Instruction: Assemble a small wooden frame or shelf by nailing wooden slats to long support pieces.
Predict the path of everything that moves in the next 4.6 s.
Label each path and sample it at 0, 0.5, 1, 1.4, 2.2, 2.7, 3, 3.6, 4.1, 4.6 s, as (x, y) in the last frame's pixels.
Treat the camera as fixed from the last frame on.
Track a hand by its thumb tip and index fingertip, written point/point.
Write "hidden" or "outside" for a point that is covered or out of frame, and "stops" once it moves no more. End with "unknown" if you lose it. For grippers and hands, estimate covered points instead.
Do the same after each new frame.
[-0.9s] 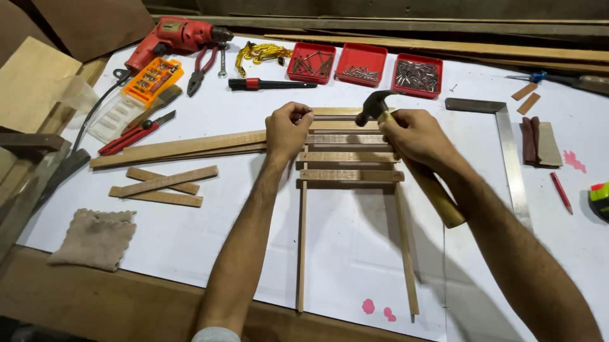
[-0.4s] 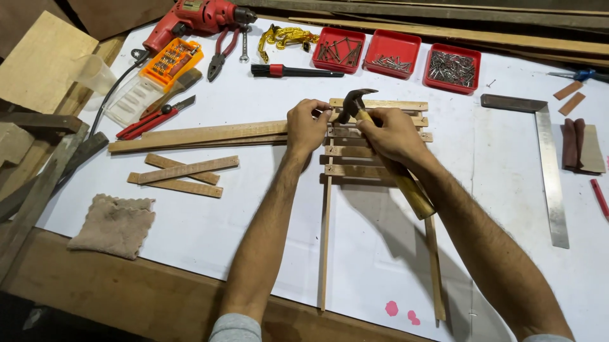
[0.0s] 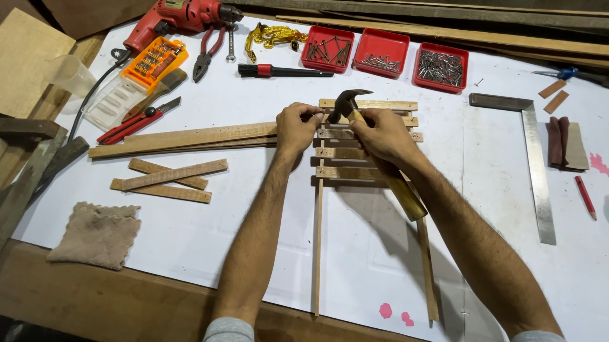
claw hammer with wooden handle: (375, 149) (377, 150) (363, 145) (363, 145) (388, 143) (380, 147) (366, 147) (362, 153) (362, 152) (415, 144)
left hand: (320, 115)/(321, 113) (322, 117)/(322, 114) (322, 120)/(322, 113) (322, 120)/(321, 113) (321, 121)/(322, 111) (322, 122)/(325, 106) (320, 123)/(323, 109) (320, 124)/(317, 98) (316, 124)/(313, 97) (370, 163)/(365, 145)
right hand: (353, 123)/(353, 125) (354, 124)/(355, 132) (337, 118)/(343, 124) (335, 118)/(344, 126) (363, 115)/(363, 111) (354, 120)/(354, 117) (340, 121)/(342, 125) (335, 129)/(339, 130) (338, 128)/(342, 128) (395, 134)/(400, 118)

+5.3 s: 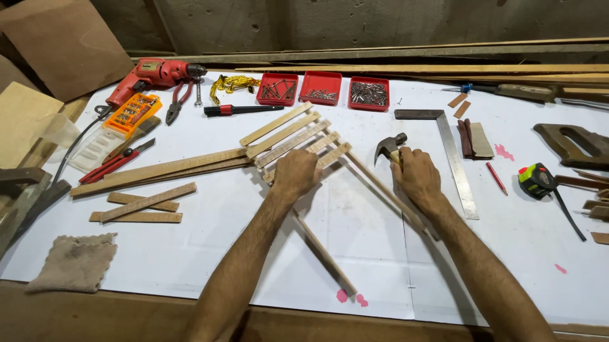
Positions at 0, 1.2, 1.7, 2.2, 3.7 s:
claw hammer with wooden handle: (409, 182) (403, 165) (400, 165) (398, 170) (415, 185)
slatted wooden frame: (316, 167) (308, 148) (310, 147) (320, 157) (311, 186)
left hand: (319, 172)/(309, 173) (317, 147)/(308, 141) (321, 145)/(312, 137) (327, 157)/(320, 149) (320, 173)/(304, 178)
right hand: (393, 166)/(402, 156) (370, 151)/(374, 151) (373, 152)/(377, 151) (382, 168)/(384, 160) (368, 149)/(365, 147)

